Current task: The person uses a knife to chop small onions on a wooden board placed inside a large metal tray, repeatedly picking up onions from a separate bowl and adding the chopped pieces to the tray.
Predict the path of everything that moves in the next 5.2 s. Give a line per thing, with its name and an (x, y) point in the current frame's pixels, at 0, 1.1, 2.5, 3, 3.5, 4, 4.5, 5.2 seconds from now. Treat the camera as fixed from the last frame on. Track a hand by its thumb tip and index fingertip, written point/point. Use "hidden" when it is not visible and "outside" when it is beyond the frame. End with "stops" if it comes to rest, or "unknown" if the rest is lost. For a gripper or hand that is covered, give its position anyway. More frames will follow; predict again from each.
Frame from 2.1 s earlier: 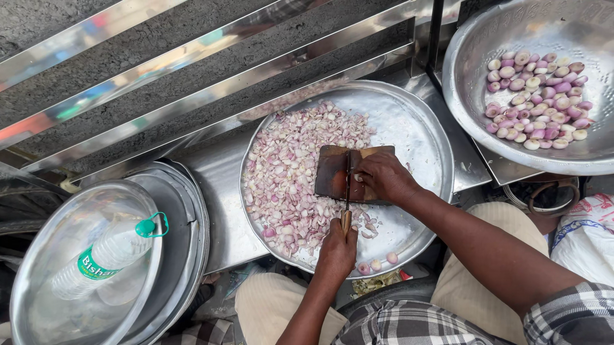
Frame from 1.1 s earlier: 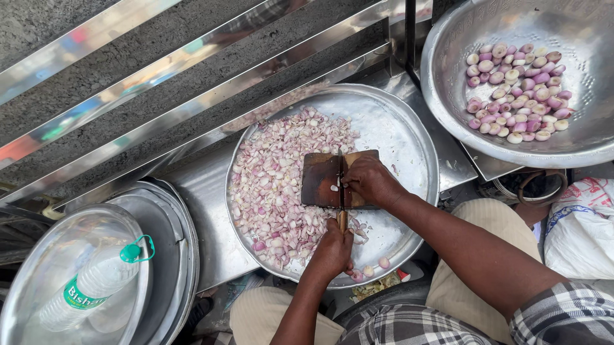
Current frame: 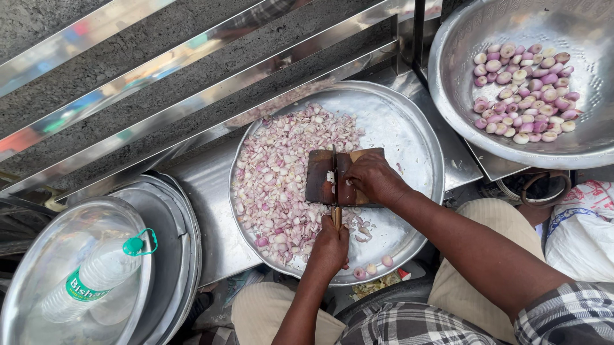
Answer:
knife with wooden handle: (337, 192) (340, 192) (301, 224) (327, 221) (343, 187) (345, 188) (346, 188) (349, 193)
small peeled pink onion: (388, 261) (388, 261) hidden (350, 187) (349, 181) stops
left hand: (347, 226)/(337, 227) (352, 225)/(346, 227) (315, 261)/(306, 255) (337, 258)/(326, 250) (349, 219)/(339, 218) (354, 224)/(342, 224) (356, 225)/(348, 225) (360, 227)/(355, 227)
right hand: (351, 184)/(347, 180) (352, 182)/(350, 180) (373, 263)/(373, 252) (356, 193)/(349, 183) (351, 184)/(350, 178) stops

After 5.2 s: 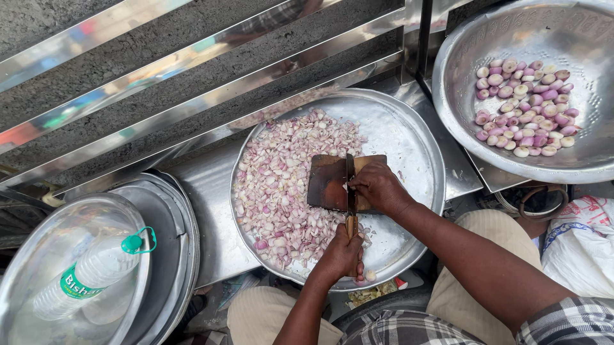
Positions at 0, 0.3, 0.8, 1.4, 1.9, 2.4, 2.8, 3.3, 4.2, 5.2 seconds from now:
knife with wooden handle: (351, 199) (341, 196) (352, 199) (301, 214) (300, 224) (304, 225) (328, 217) (344, 190) (347, 195) (350, 202)
small peeled purple onion: (359, 280) (359, 280) (359, 280) (359, 280) (359, 280) (352, 226) (348, 188) stops
left hand: (361, 235)/(355, 234) (350, 231)/(339, 230) (362, 233)/(355, 234) (320, 248)/(310, 247) (313, 261)/(303, 260) (318, 263)/(310, 260) (335, 254)/(326, 248) (352, 223)/(344, 225) (356, 234)/(342, 230) (359, 238)/(350, 235)
right hand: (355, 190)/(352, 186) (355, 191)/(352, 188) (358, 191)/(357, 190) (355, 187)/(350, 181) (360, 249)/(353, 243) (349, 271)/(343, 263) (351, 193)/(348, 181) (354, 189)/(353, 182) stops

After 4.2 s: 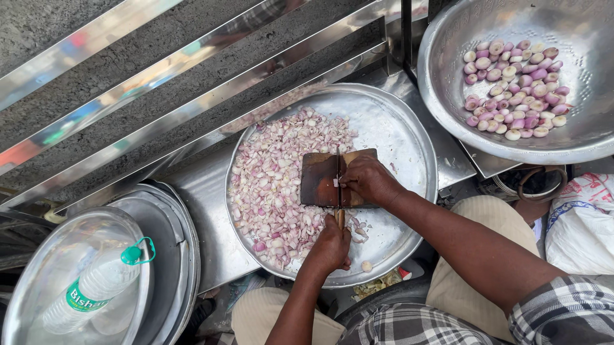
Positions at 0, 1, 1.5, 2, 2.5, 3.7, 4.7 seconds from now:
knife with wooden handle: (339, 192) (342, 198) (333, 194) (339, 192) (340, 194) (291, 214) (292, 223)
small peeled pale onion: (366, 265) (366, 265) (366, 265) (366, 265) (366, 265) (366, 265) (358, 198)
left hand: (349, 230)/(336, 227) (353, 234)/(344, 231) (342, 230)/(332, 230) (350, 231)/(338, 229) (352, 229)/(342, 225) (309, 248)/(297, 247) (309, 260)/(302, 258)
right hand: (345, 186)/(344, 183) (345, 184)/(342, 180) (345, 185)/(342, 182) (346, 184)/(344, 182) (346, 182)/(344, 181) (362, 165)/(353, 148) (360, 201)/(354, 190)

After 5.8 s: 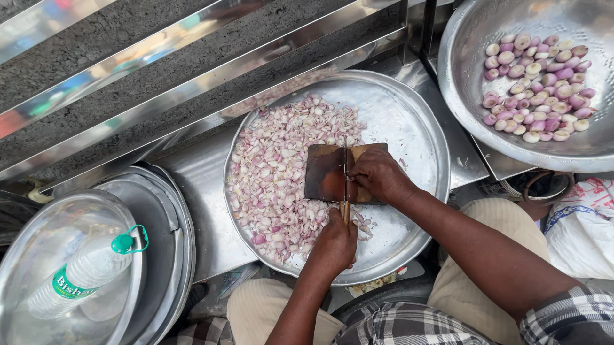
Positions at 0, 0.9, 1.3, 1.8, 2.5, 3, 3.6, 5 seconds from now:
knife with wooden handle: (345, 185) (349, 189) (347, 187) (344, 189) (344, 186) (346, 184) (311, 207) (287, 233)
left hand: (353, 221)/(342, 221) (360, 228)/(347, 226) (360, 228)/(351, 225) (356, 226)/(349, 226) (357, 222)/(346, 224) (359, 224)/(352, 225) (326, 252)/(315, 250) (303, 273)/(293, 273)
right hand: (355, 179)/(353, 175) (356, 180)/(353, 176) (356, 178)/(354, 176) (352, 180)/(350, 176) (350, 177)/(349, 177) (351, 180)/(350, 176) (356, 168)/(352, 165) (402, 191)/(398, 173)

